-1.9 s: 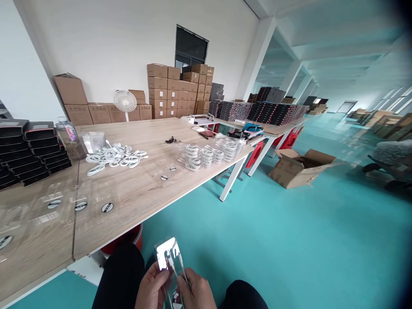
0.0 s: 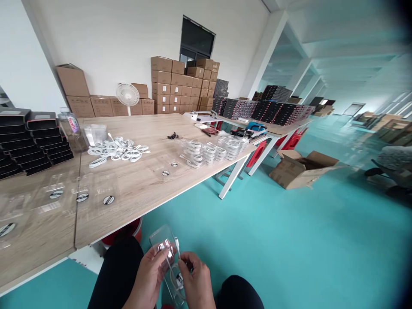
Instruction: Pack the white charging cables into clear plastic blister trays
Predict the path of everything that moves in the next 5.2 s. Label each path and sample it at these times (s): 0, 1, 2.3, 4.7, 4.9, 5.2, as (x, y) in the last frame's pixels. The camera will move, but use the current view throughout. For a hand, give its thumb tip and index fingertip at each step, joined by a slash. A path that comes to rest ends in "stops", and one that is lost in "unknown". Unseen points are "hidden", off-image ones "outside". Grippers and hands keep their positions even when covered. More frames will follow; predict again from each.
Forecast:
clear plastic blister tray: (169, 264) (169, 268) (172, 278) hidden (199, 187) (181, 169)
coiled white charging cable: (176, 275) (173, 272) (173, 291) hidden (199, 189) (182, 170)
clear plastic blister tray: (174, 163) (174, 163) (174, 163) (174, 163) (166, 176) (152, 178)
clear plastic blister tray: (164, 171) (164, 171) (164, 171) (160, 172) (132, 184) (132, 184)
left hand: (170, 246)/(170, 244) (166, 239)/(163, 241) (179, 251)/(176, 252) (178, 177)/(182, 172) (166, 184)/(172, 187) (158, 185)/(161, 185)
right hand: (181, 258)/(176, 262) (183, 284)/(179, 279) (180, 281)/(178, 271) unknown

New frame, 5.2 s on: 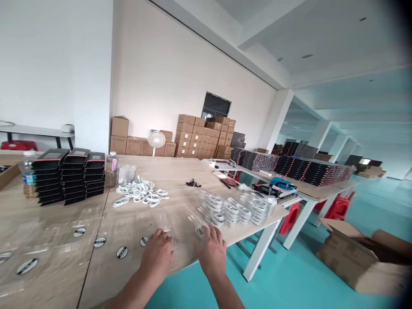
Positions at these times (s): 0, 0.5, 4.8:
clear plastic blister tray: (165, 232) (165, 234) outside
left hand: (171, 244)/(174, 244) (161, 199)/(159, 195) outside/(166, 307)
right hand: (198, 238)/(198, 227) (183, 228)/(180, 240) outside

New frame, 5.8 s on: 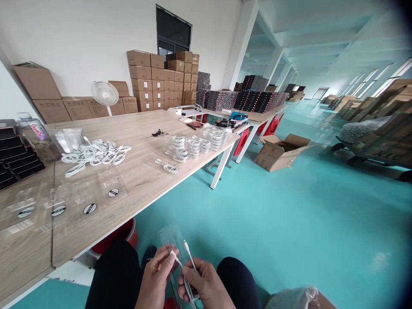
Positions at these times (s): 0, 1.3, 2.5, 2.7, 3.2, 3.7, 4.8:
clear plastic blister tray: (175, 257) hidden (169, 270) (170, 270) (166, 272) (164, 269) (169, 270)
coiled white charging cable: (190, 282) (186, 293) (179, 287) (179, 287) (173, 288) (169, 271) (175, 285)
right hand: (182, 262)/(184, 274) (175, 277)/(176, 286) (174, 264)/(179, 278) (170, 263)/(174, 274) (167, 270)/(170, 279) (178, 272)/(172, 272) (178, 263)/(176, 268)

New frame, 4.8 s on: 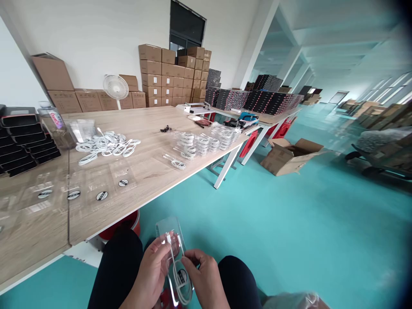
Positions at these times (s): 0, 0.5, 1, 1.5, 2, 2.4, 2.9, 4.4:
clear plastic blister tray: (174, 260) (174, 262) (173, 263) (172, 263) (172, 263) (174, 263) (173, 267) (168, 254)
coiled white charging cable: (180, 275) (179, 277) (178, 277) (179, 277) (178, 277) (179, 277) (178, 279) (174, 263)
left hand: (172, 240)/(172, 234) (176, 243)/(176, 237) (176, 244)/(176, 238) (175, 245)/(175, 238) (174, 244)/(174, 240) (177, 246)/(176, 243) (179, 243)/(175, 242) (163, 231)/(163, 232)
right hand: (183, 255)/(181, 259) (184, 254)/(180, 264) (182, 256)/(181, 267) (182, 254)/(176, 261) (181, 255)/(181, 270) (180, 258)/(181, 266) (179, 259)/(180, 268) (181, 269)/(183, 271)

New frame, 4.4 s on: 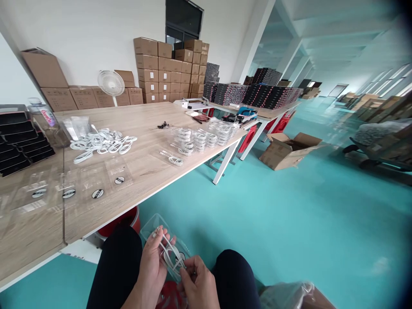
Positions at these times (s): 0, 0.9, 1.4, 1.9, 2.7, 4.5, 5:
clear plastic blister tray: (166, 249) (173, 257) (168, 253) (168, 251) (172, 251) (173, 152) (169, 152)
coiled white charging cable: (173, 257) (178, 267) (173, 265) (175, 259) (178, 258) (175, 154) (171, 154)
left hand: (161, 227)/(161, 228) (173, 236)/(173, 234) (168, 233)/(167, 232) (167, 230)/(166, 229) (172, 234)/(169, 224) unknown
right hand: (179, 263)/(182, 265) (182, 258)/(178, 248) (179, 264)/(178, 241) (181, 252)/(179, 233) (182, 260)/(181, 259) (177, 161)/(180, 151) (173, 160)/(177, 151)

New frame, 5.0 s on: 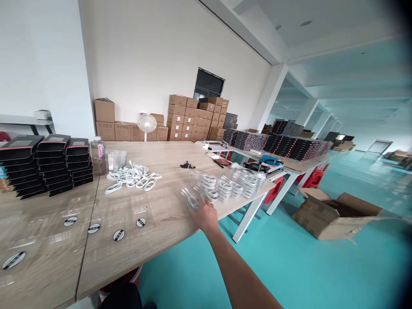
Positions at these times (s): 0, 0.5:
right hand: (194, 208)/(198, 198) (178, 213)/(176, 215)

